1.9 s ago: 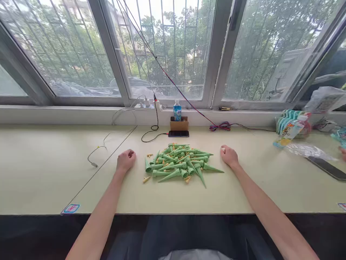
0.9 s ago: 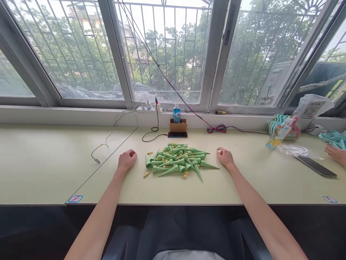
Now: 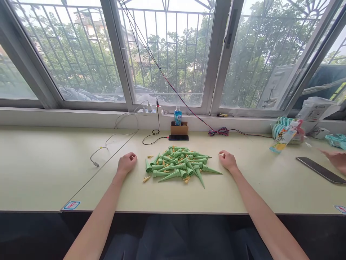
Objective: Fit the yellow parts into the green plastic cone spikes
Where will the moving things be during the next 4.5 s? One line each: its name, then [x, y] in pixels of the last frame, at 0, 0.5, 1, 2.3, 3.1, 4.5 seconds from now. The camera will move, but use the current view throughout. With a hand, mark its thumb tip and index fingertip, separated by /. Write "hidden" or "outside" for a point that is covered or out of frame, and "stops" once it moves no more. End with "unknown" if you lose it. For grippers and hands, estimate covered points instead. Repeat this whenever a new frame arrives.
left hand: [136, 158]/[136, 159] [136, 158]/[136, 159] [136, 157]/[136, 159] [135, 158]/[136, 159] [135, 158]/[136, 159] [172, 152]/[172, 146]
right hand: [222, 156]/[219, 155] [222, 156]/[219, 155] [210, 150]/[207, 149] [191, 154]/[188, 152] [189, 156]/[187, 153] [187, 151]/[185, 151]

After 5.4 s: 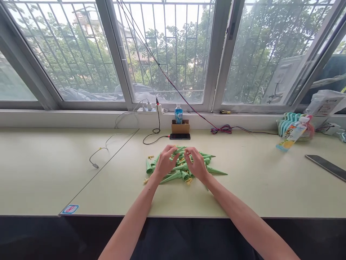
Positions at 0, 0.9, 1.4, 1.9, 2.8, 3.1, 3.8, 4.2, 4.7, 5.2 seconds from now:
green plastic cone spike: [179, 151] [173, 147] [172, 146] [174, 147] [172, 146] [172, 146] [170, 146] [171, 147] [174, 148] [176, 150]
left hand: [179, 153]/[180, 151] [176, 152]/[168, 160] [176, 151]/[168, 159] [177, 152]/[169, 160] [175, 150]/[170, 158] [175, 150]/[172, 157] [175, 148]/[174, 153] [175, 149]/[175, 153] [178, 151]/[177, 152] [179, 152]/[179, 153]
right hand: [186, 154]/[184, 152] [183, 161]/[181, 161] [180, 163]/[180, 162] [181, 162]/[182, 165] [180, 161]/[182, 166] [180, 160]/[182, 166] [184, 156]/[181, 159] stops

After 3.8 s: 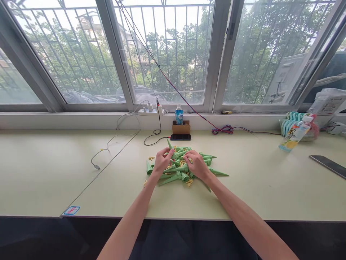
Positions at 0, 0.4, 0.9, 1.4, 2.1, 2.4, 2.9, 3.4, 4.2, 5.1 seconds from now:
green plastic cone spike: [170, 147] [172, 148] [175, 149] [176, 150] [178, 152] [178, 153] [177, 152] [178, 153] [180, 155] [180, 158]
left hand: [176, 149]/[175, 154] [176, 150]/[175, 154] [179, 152]/[178, 153] [180, 153]/[180, 154] [185, 160]/[183, 154] [184, 159]/[182, 155] [182, 156]/[180, 155] [184, 159]/[182, 157] [182, 158]/[184, 154] [180, 152]/[181, 151]

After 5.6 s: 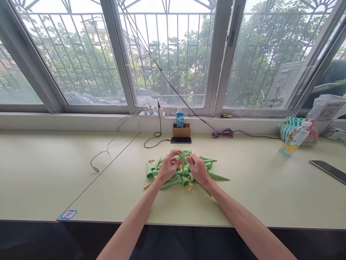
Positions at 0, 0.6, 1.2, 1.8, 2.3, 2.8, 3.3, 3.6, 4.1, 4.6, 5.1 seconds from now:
left hand: [183, 159]/[182, 153] [177, 152]/[182, 168] [185, 161]/[185, 166] [187, 165]/[188, 159] [185, 162]/[186, 156] [183, 157]/[182, 160] [183, 157]/[182, 170] [186, 161]/[182, 165] [178, 153]/[182, 171] unknown

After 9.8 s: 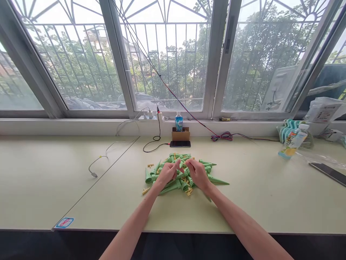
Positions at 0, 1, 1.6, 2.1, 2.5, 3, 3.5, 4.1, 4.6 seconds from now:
left hand: [181, 161]/[182, 176] [185, 167]/[183, 165] [178, 157]/[184, 175] [180, 160]/[181, 175] [183, 164]/[183, 167] [184, 166]/[185, 160] [184, 167]/[186, 161] [183, 167]/[187, 162] [180, 160]/[181, 175]

